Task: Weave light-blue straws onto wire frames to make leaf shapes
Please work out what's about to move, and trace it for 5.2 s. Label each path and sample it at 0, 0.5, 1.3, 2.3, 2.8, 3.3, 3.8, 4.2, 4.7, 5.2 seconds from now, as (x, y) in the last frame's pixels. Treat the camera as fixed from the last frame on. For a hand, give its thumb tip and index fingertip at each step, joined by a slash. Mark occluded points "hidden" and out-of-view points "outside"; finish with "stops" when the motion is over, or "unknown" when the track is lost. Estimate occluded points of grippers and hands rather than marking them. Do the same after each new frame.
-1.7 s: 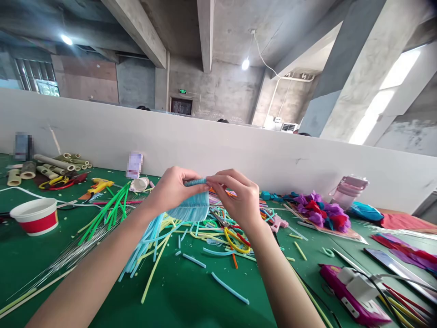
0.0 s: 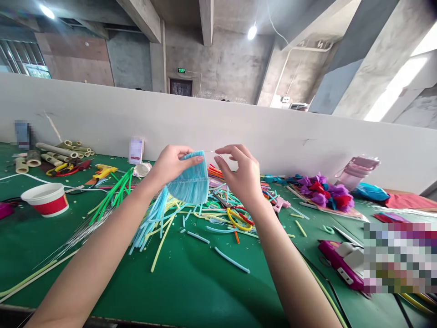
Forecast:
light-blue woven leaf on wire frame: (192, 179) (191, 176) (200, 170) (201, 174) (198, 172) (194, 166) (191, 161) (202, 155) (206, 161) (208, 160)
left hand: (207, 158)/(201, 162) (203, 150)/(198, 154) (206, 150)/(198, 155) (208, 153)/(201, 154) (205, 151)/(197, 155) (181, 132)/(171, 157) unknown
right hand: (218, 157)/(214, 155) (208, 170)/(204, 170) (214, 159)/(212, 164) (219, 156)/(211, 174) (212, 171)/(211, 176) (216, 162)/(213, 173) (215, 175)/(211, 169) (222, 161)/(222, 155) (216, 158)/(211, 164) (213, 162)/(212, 166)

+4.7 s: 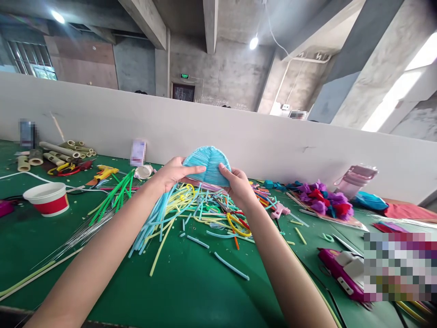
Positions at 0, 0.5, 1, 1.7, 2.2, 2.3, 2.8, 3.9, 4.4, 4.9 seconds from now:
light-blue woven leaf on wire frame: (208, 166) (211, 165) (213, 162) (211, 165) (210, 168) (210, 168) (209, 172) (224, 166) stops
left hand: (207, 170)/(204, 165) (212, 171)/(209, 169) (212, 170)/(209, 167) (212, 166)/(211, 165) (198, 147)/(198, 162) (198, 149)/(197, 161) (201, 158)/(195, 165) (202, 171)/(199, 178) (203, 177)/(197, 183) (203, 172)/(199, 178)
right hand: (219, 164)/(214, 168) (215, 167)/(214, 171) (218, 165)/(217, 169) (218, 164)/(214, 169) (223, 160)/(217, 164) (224, 160)/(217, 164) (226, 157)/(217, 167) (244, 152)/(239, 167) stops

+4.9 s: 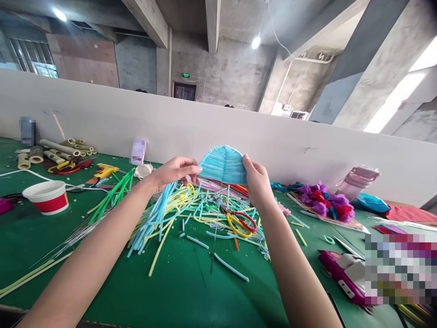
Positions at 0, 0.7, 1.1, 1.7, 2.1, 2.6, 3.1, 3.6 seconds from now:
light-blue woven leaf on wire frame: (224, 165) (203, 161) (198, 148) (200, 147) (206, 136) (203, 139) (202, 140) (195, 143)
left hand: (203, 171)/(199, 178) (198, 158)/(198, 160) (192, 147)/(192, 148) (202, 163)/(192, 145) (204, 157)/(202, 159) (203, 155)/(198, 159) (198, 152)/(196, 150) (196, 155)/(191, 149)
right hand: (243, 154)/(238, 168) (230, 158)/(224, 171) (208, 176)/(208, 182) (204, 184)/(207, 187) (202, 178)/(204, 181) (194, 180)/(199, 185) (193, 182)/(200, 187) (188, 188)/(197, 191)

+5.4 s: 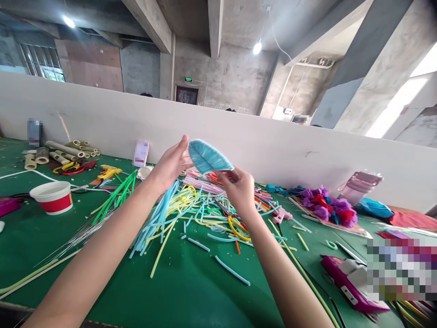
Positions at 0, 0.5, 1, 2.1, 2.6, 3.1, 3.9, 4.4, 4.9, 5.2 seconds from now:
light-blue woven leaf on wire frame: (208, 158) (192, 158) (190, 174) (196, 192) (196, 193) (198, 191) (213, 167) (213, 170) (212, 174) (210, 174)
bunch of light-blue fuzzy straws: (156, 220) (156, 220) (156, 220) (156, 220) (154, 220) (152, 211) (151, 203) stops
left hand: (190, 136)/(198, 147) (187, 149)/(184, 141) (185, 145)/(186, 152) (175, 192)/(174, 191) (172, 198)/(170, 195) unknown
right hand: (218, 171)/(214, 172) (230, 174)/(223, 161) (227, 180)/(221, 180) (231, 191)/(226, 188) (230, 192)/(226, 189) (232, 191)/(228, 188) (242, 178)/(242, 180) (242, 180)/(242, 181) (241, 182)/(240, 183) (239, 183)/(239, 184)

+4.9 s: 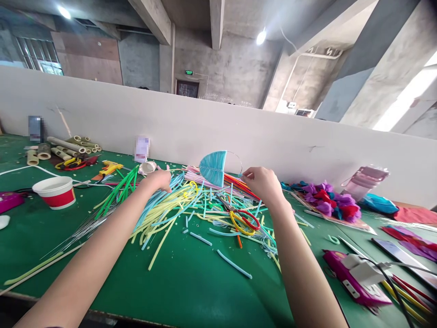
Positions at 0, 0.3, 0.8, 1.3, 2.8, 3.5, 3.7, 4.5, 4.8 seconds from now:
light-blue woven leaf on wire frame: (214, 169) (212, 169) (210, 173) (209, 166) (207, 140) (204, 149) (204, 145) (223, 140) (222, 140)
single light-blue fuzzy straw: hidden (171, 198) (182, 181) (202, 165) (201, 161) (195, 162) (196, 160) (203, 162) (203, 160)
left hand: (177, 183)/(177, 179) (191, 205)/(190, 201) (185, 187)/(181, 190) (204, 170)/(199, 174) (198, 165)/(196, 167) (193, 161)/(188, 167) (194, 160)/(189, 165) (203, 162)/(197, 166) (202, 161)/(198, 164)
right hand: (243, 177)/(243, 177) (242, 178)/(241, 179) (241, 181)/(241, 180) (233, 179)/(234, 187) (221, 168)/(216, 174) (215, 173)/(212, 181) (217, 168)/(212, 178) (237, 157)/(224, 176) (234, 158)/(221, 170)

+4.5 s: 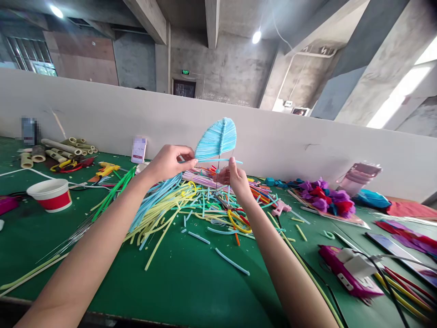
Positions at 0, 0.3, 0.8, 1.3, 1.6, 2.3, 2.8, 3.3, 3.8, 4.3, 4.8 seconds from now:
light-blue woven leaf on wire frame: (218, 139) (218, 140) (220, 159) (220, 177) (225, 193) (210, 255) (199, 265) (200, 278) (201, 282) (195, 271) (187, 270)
single light-blue fuzzy straw: (199, 161) (200, 160) (191, 167) (201, 208) (208, 238) (163, 231) (157, 232) (164, 237) (176, 252) (180, 238) (178, 236)
left hand: (199, 162)/(193, 165) (198, 161)/(195, 164) (198, 164)/(196, 167) (211, 199)/(216, 202) (206, 209)/(212, 216) (180, 251)/(181, 247) (169, 259)/(169, 252) (168, 260)/(172, 253) (166, 264)/(172, 256) (170, 237)/(175, 237) (167, 233)/(174, 234)
right hand: (233, 156)/(221, 175) (230, 157)/(217, 170) (219, 165)/(212, 173) (233, 163)/(213, 178) (226, 184)/(223, 187) (218, 224)/(213, 226) (200, 238)/(194, 242) (208, 253)/(201, 255) (211, 248)/(214, 244) (205, 245)/(209, 245) (206, 248)/(200, 236)

